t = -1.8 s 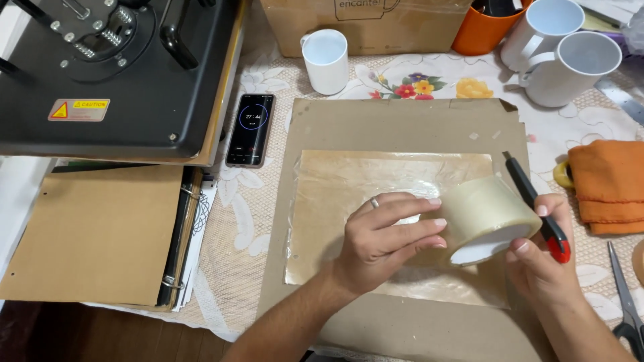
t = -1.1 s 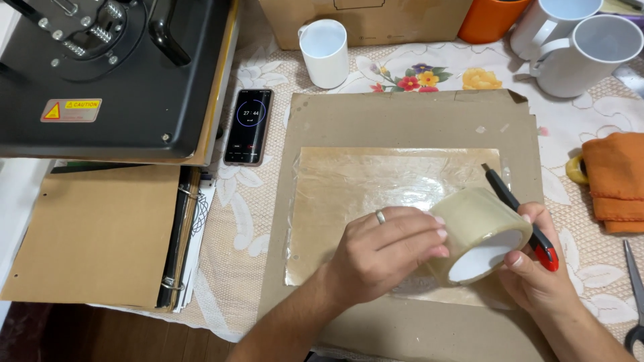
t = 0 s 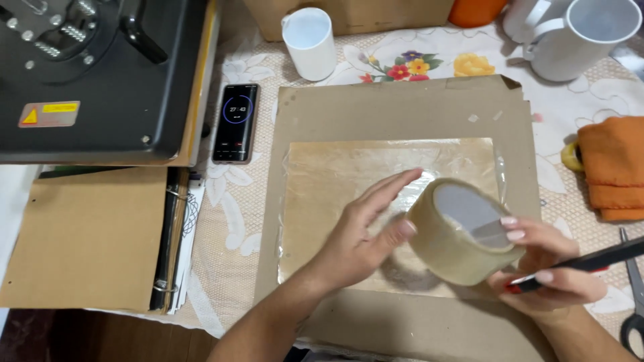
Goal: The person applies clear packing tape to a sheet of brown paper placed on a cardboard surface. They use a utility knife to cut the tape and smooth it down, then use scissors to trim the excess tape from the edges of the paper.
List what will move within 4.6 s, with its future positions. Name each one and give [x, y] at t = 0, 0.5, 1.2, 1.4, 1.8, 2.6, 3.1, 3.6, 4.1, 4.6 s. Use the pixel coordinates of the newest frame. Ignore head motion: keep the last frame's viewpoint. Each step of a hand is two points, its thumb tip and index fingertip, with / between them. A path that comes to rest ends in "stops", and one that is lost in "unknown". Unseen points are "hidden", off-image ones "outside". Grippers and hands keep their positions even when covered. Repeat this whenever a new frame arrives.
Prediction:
roll of clear packing tape: [460, 231] [462, 237] [463, 236] [463, 235] [451, 254] [304, 268] [303, 258] [358, 253] [362, 251] [357, 254]
black and red utility knife: [584, 263] [582, 281] [583, 283] [582, 283] [575, 273] [321, 176] [412, 152] [479, 267] [447, 257] [429, 248]
left hand: [410, 229]/[418, 174] [441, 273]/[424, 207] [437, 267]/[416, 237] [439, 270]/[424, 231] [446, 325]/[412, 202] [280, 298]/[296, 231] [298, 300]/[288, 223] [381, 300]/[321, 231] [387, 298]/[330, 223] [379, 295]/[327, 223]
right hand: [495, 279]/[554, 278] [478, 284]/[533, 289] [489, 279]/[532, 288] [488, 279]/[535, 290] [471, 292]/[523, 284] [326, 204]/[321, 198] [388, 180]/[386, 168] [400, 300]/[438, 301] [407, 287]/[399, 280] [395, 282]/[413, 274]

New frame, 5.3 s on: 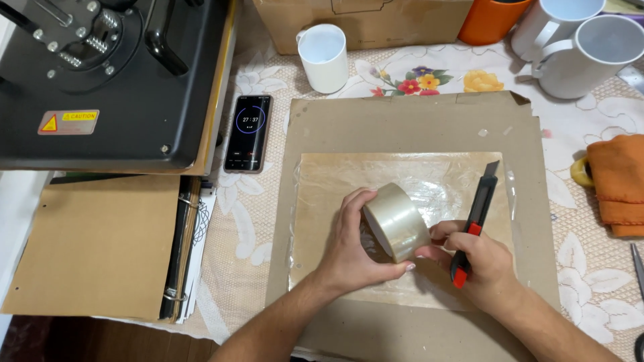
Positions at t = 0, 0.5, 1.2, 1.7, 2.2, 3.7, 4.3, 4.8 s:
roll of clear packing tape: [394, 223] [392, 224] [391, 227] [390, 228] [390, 230] [411, 236] [411, 238] [411, 225]
black and red utility knife: [475, 224] [475, 231] [471, 245] [471, 245] [464, 248] [455, 251] [447, 252] [459, 246]
left hand: [409, 268]/[374, 192] [404, 268]/[373, 196] [405, 269]/[374, 200] [406, 270]/[374, 202] [406, 271]/[373, 202] [375, 243]/[377, 229] [375, 239]/[378, 241] [366, 244]/[363, 221]
right hand: [423, 254]/[452, 249] [420, 252]/[449, 258] [418, 262]/[447, 269] [418, 263]/[447, 269] [419, 263]/[438, 266] [420, 275]/[423, 261] [422, 273]/[419, 262] [417, 269]/[429, 255]

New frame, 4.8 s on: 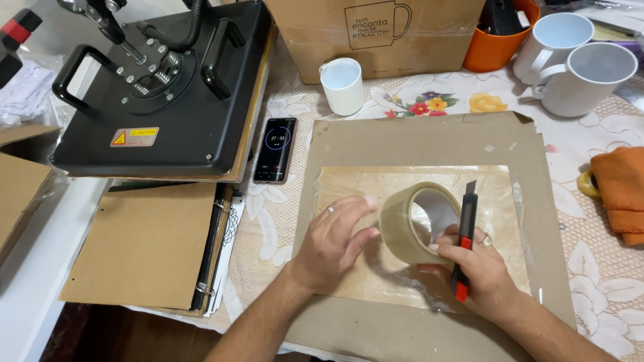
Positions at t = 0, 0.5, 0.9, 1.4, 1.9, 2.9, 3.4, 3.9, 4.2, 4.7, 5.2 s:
roll of clear packing tape: [420, 223] [417, 227] [416, 224] [414, 229] [414, 227] [434, 252] [436, 240] [501, 208] [559, 192] [564, 162] [550, 157]
black and red utility knife: [465, 241] [460, 243] [463, 234] [467, 226] [465, 223] [504, 231] [500, 224] [600, 184] outside [637, 127] [578, 135]
left hand: [375, 230]/[372, 208] [394, 223]/[396, 218] [381, 211]/[382, 219] [387, 209]/[389, 195] [389, 202]/[392, 201] [379, 216]/[384, 215] [340, 215]/[345, 215] [334, 195]/[336, 200] [377, 178]/[374, 174] [410, 167]/[397, 140] [403, 161]/[384, 147]
right hand: [427, 265]/[437, 249] [423, 271]/[434, 253] [423, 271]/[438, 239] [426, 268]/[442, 230] [425, 265]/[441, 226] [454, 267]/[468, 244] [468, 252]/[465, 232] [530, 211]/[554, 185] [577, 182]/[636, 160] [582, 169]/[594, 146] [592, 151]/[562, 147]

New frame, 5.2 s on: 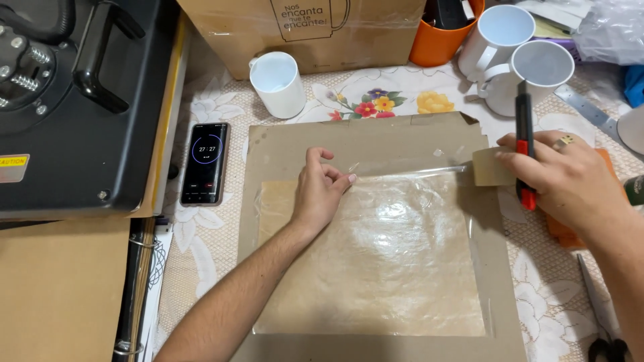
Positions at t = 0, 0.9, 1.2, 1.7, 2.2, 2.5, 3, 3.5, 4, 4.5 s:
roll of clear packing tape: [498, 167] [488, 161] [485, 163] [486, 162] [485, 168] [479, 168] [484, 158] [484, 154] [480, 160] [505, 144]
black and red utility knife: [524, 145] [505, 141] [501, 143] [499, 142] [488, 152] [476, 148] [463, 152] [462, 147] [469, 144] [462, 151]
left hand: [352, 176]/[331, 161] [347, 171]/[340, 170] [349, 171]/[338, 168] [350, 173]/[338, 175] [343, 173]/[331, 175] [342, 176]/[332, 180] [340, 176]/[328, 181] [341, 173]/[329, 179] [341, 166]/[329, 168] [342, 173]/[330, 180]
right hand: [537, 162]/[510, 158] [518, 153]/[490, 150] [515, 155]/[488, 151] [512, 155]/[495, 153] [509, 160]/[487, 160] [491, 167]/[478, 161] [475, 172]/[457, 159] [482, 163]/[455, 155] [486, 165]/[469, 155] [480, 163]/[451, 157]

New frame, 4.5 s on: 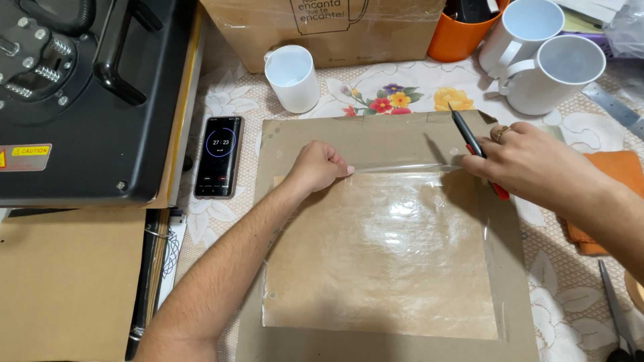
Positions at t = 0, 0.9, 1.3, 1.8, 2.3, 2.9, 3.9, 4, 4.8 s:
roll of clear packing tape: [523, 144] [527, 145] [531, 145] [497, 169] [512, 167] [539, 161] stops
black and red utility knife: [477, 150] [463, 154] [468, 153] [509, 134] [513, 152] [577, 319] [532, 299] [531, 293] [555, 265]
left hand: [353, 170]/[341, 176] [367, 192]/[370, 168] [449, 238]/[421, 172] [476, 235]/[467, 178] [474, 234]/[466, 179] [478, 234]/[480, 188] [408, 177]/[410, 157] [347, 159]/[345, 158] [336, 184]/[332, 180]
right hand: [496, 163]/[465, 155] [481, 164]/[464, 161] [482, 167]/[464, 161] [521, 163]/[491, 151] [535, 173]/[508, 160] [529, 296]/[534, 258] [535, 306]/[515, 273] [542, 302]/[513, 270] [475, 264]/[466, 245]

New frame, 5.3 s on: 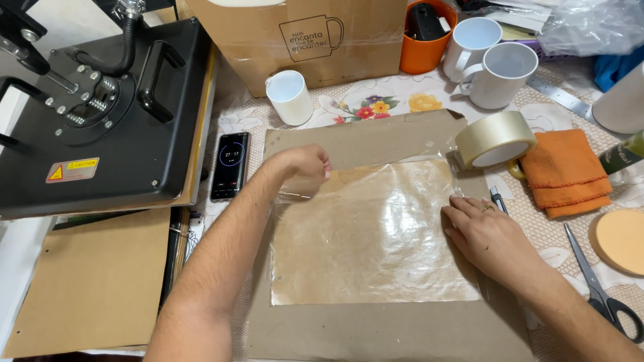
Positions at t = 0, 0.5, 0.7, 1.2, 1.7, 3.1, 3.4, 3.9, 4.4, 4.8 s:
glossy taped sheet of brown paper: [370, 231] [370, 231] [370, 229] [370, 229] [371, 230] [389, 214] [352, 128] [328, 110] [270, 115] [250, 112]
left hand: [324, 176]/[323, 178] [322, 176]/[322, 175] [332, 176]/[326, 174] [338, 172]/[331, 172] [328, 176]/[323, 178] [252, 153]/[282, 179] [225, 287]/[269, 203] [302, 215]/[298, 236] [243, 197]/[242, 179] [231, 191]/[223, 166]
right hand: [447, 228]/[445, 210] [453, 224]/[449, 206] [487, 182]/[487, 159] [531, 124]/[523, 105] [525, 143]/[502, 108] [517, 168]/[509, 158] [491, 182]/[498, 192] [460, 264]/[465, 259] [517, 281]/[529, 255] [511, 304]/[522, 265]

